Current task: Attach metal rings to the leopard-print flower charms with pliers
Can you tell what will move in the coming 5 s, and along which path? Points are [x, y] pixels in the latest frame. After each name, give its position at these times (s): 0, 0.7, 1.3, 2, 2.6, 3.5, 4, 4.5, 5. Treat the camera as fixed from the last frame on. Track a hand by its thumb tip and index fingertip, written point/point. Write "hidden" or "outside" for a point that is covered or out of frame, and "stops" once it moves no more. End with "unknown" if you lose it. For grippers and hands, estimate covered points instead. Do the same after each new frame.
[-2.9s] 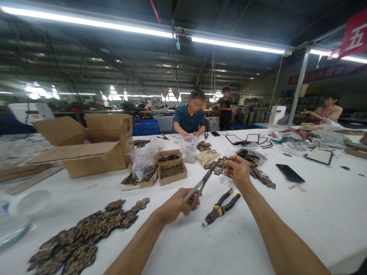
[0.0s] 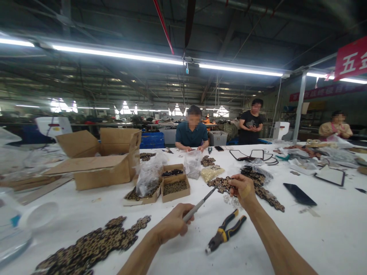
grey long-nose pliers: [197, 207] [201, 199] [203, 199] [202, 198] [197, 207] [169, 220] stops
leopard-print flower charm: [234, 190] [230, 194] [230, 196] [229, 201] [229, 202] [210, 211] [201, 217] [198, 218] [199, 215]
left hand: [185, 233]/[195, 216] [181, 223]/[192, 199] [179, 224]/[199, 192] [180, 212]/[187, 217] [179, 222]/[180, 224] [201, 209]/[199, 200] [201, 212]/[202, 213] [198, 216]/[198, 218] [197, 211]/[197, 214]
right hand: [230, 181]/[231, 179] [225, 187]/[225, 184] [225, 189]/[223, 187] [223, 196]/[221, 193] [223, 198]/[223, 196] [209, 202]/[209, 198] [203, 210]/[202, 205] [201, 214]/[201, 215] [202, 210]/[202, 210]

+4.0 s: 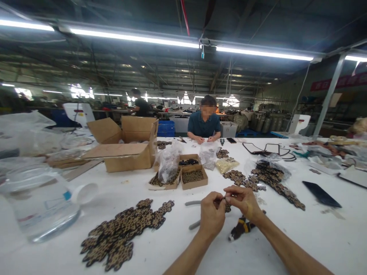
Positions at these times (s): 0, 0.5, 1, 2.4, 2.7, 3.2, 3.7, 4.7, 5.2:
leopard-print flower charm: [226, 205] [222, 205] [222, 203] [224, 207] [223, 210] [223, 211] [223, 215] [223, 211] [225, 211]
left hand: [225, 200]/[226, 201] [223, 203]/[223, 206] [221, 199]/[221, 202] [225, 202]/[228, 201] [225, 203]/[226, 204] [224, 207]/[226, 208] [226, 205]/[227, 204] [222, 200]/[219, 201] [224, 206]/[220, 200]
right hand: [228, 199]/[226, 194] [226, 202]/[225, 203] [226, 198]/[225, 199] [229, 202]/[227, 201] [228, 205]/[227, 206] [229, 208]/[227, 207] [229, 205]/[227, 201] stops

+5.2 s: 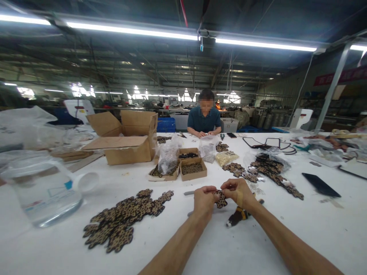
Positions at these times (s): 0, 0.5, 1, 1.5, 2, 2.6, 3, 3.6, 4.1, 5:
left hand: [220, 194]/[216, 189] [221, 193]/[219, 192] [220, 193]/[221, 194] [221, 194]/[222, 195] [221, 196]/[223, 197] [223, 195]/[224, 195] [221, 196]/[223, 197] [224, 199]/[224, 200] [225, 199]/[224, 199] [226, 197]/[226, 197]
right hand: [224, 192]/[221, 190] [226, 190]/[223, 189] [226, 191]/[222, 190] [227, 192]/[223, 190] [226, 192]/[223, 190] [225, 193]/[222, 193] [225, 194]/[222, 194] [227, 201]/[224, 195] [226, 199]/[223, 196] [228, 195]/[224, 193]

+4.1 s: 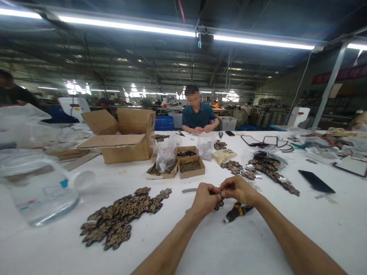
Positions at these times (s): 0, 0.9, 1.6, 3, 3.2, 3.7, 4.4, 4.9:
leopard-print flower charm: [218, 202] [218, 201] [218, 192] [213, 194] [213, 193] stops
left hand: [223, 196]/[222, 196] [223, 194]/[223, 195] [223, 194]/[223, 195] [217, 191]/[216, 187] [216, 193]/[216, 188] [217, 194]/[216, 189] [218, 195]/[220, 192] [217, 193]/[219, 192]
right hand: [223, 196]/[221, 193] [225, 193]/[222, 190] [223, 189]/[223, 190] [224, 190]/[225, 190] [222, 186]/[223, 185] [221, 189]/[221, 187] [224, 195]/[223, 192] [223, 196]/[221, 192]

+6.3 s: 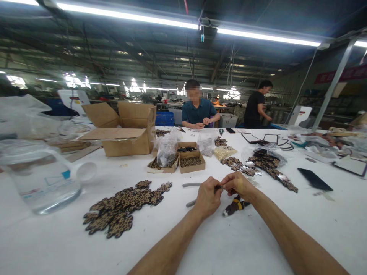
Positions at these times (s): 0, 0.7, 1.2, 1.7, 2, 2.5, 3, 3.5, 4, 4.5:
yellow and black pliers: [237, 204] [237, 204] [237, 204] [237, 204] [237, 204] [237, 204] [237, 204] [236, 205] [236, 203] [232, 187]
leopard-print flower charm: [218, 188] [217, 188] [215, 182] [215, 185] [213, 187] [217, 186] [219, 188] [214, 187] [210, 183] [202, 177]
left hand: [220, 190]/[223, 189] [218, 189]/[221, 190] [216, 182]/[218, 184] [217, 187]/[219, 188] [215, 189]/[217, 189] [217, 188]/[220, 189] [218, 190]/[223, 191] [218, 189]/[221, 188] [212, 183]/[215, 182] [205, 177]/[208, 176]
right hand: [225, 189]/[223, 185] [224, 188]/[223, 185] [264, 179]/[264, 178] [264, 186]/[265, 187] [259, 182]/[263, 183] [225, 189]/[227, 190] [226, 191]/[228, 191] [239, 206]/[236, 192] [245, 210]/[239, 199] [230, 181]/[224, 182]

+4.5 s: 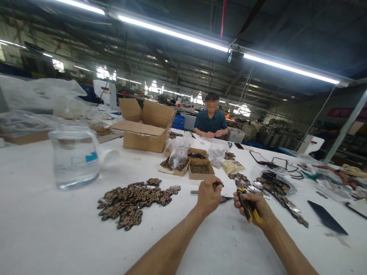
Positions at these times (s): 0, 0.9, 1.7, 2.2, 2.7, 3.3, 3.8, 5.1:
yellow and black pliers: [246, 202] [243, 191] stops
leopard-print flower charm: [217, 185] [219, 185] [221, 187] stops
left hand: [221, 186]/[224, 186] [222, 184]/[226, 185] [225, 186]/[228, 186] [225, 187]/[228, 188] stops
right hand: [244, 195]/[237, 196] [243, 198]/[241, 180] [247, 201]/[239, 180] [250, 197]/[242, 180] [252, 197]/[242, 181] [251, 196]/[242, 182] [251, 193]/[242, 183] [248, 195]/[241, 183]

